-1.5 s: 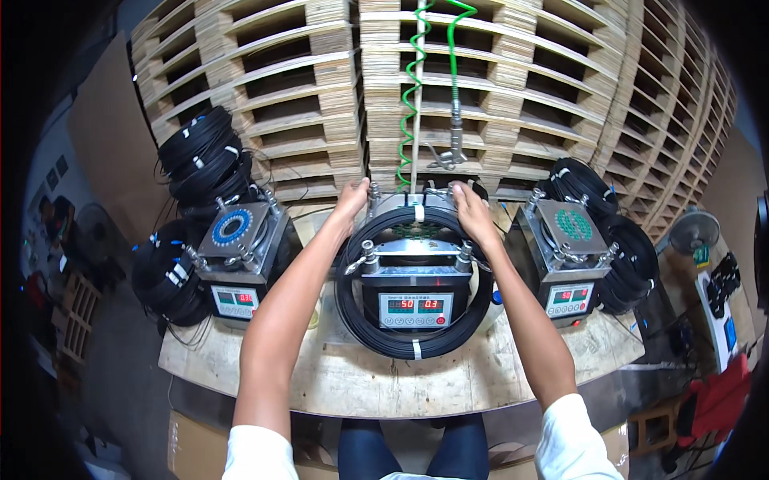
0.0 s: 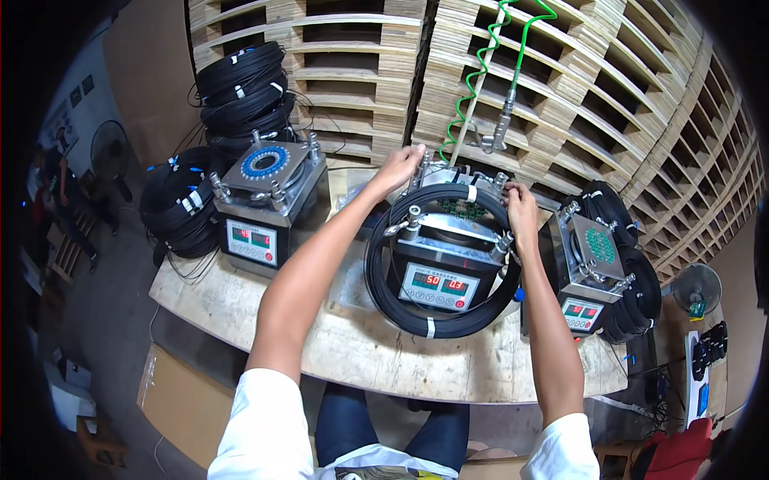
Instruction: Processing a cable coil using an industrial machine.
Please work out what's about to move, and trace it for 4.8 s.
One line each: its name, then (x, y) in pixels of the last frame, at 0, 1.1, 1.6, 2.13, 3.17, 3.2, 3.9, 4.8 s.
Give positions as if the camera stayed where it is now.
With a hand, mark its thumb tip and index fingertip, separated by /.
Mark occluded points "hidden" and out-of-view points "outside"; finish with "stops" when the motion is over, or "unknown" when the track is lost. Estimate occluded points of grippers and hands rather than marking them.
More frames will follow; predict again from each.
left hand: (427, 146)/(426, 156) (449, 233)/(439, 226) (440, 230)/(419, 181) (440, 231)/(419, 183) (430, 226)/(417, 191) (428, 226)/(416, 191) (457, 175)/(456, 159) (460, 157)/(451, 155)
right hand: (517, 186)/(511, 185) (524, 187)/(519, 182) (526, 242)/(533, 239) (514, 255)/(522, 249) (477, 192)/(480, 183) (476, 192)/(478, 182) (480, 178)/(487, 176) (490, 173)/(495, 175)

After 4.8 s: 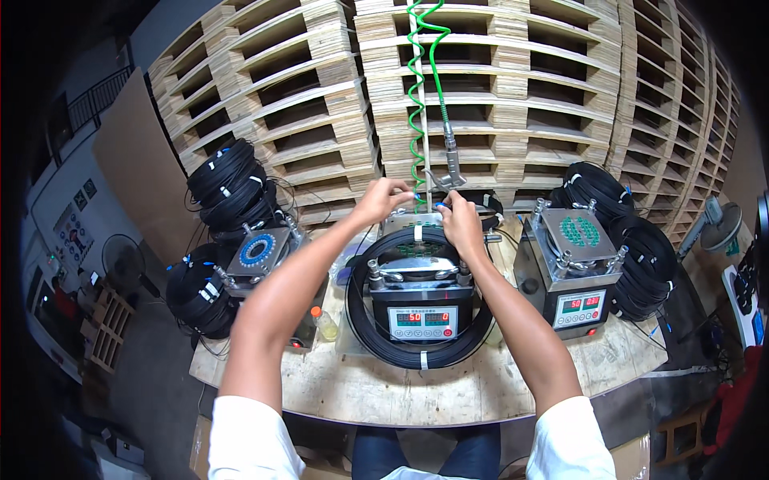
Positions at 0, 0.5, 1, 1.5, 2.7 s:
black cable coil with white ties and blue connectors: (421, 298) (420, 296) (420, 298) (425, 297) (412, 342)
left hand: (415, 201)/(410, 202) (380, 192)/(383, 207) (350, 205)/(363, 191) (386, 225)/(378, 214) (391, 282)/(381, 263)
right hand: (446, 206)/(453, 206) (452, 191)/(441, 199) (467, 198)/(458, 187) (476, 204)/(470, 201) (458, 286)/(461, 266)

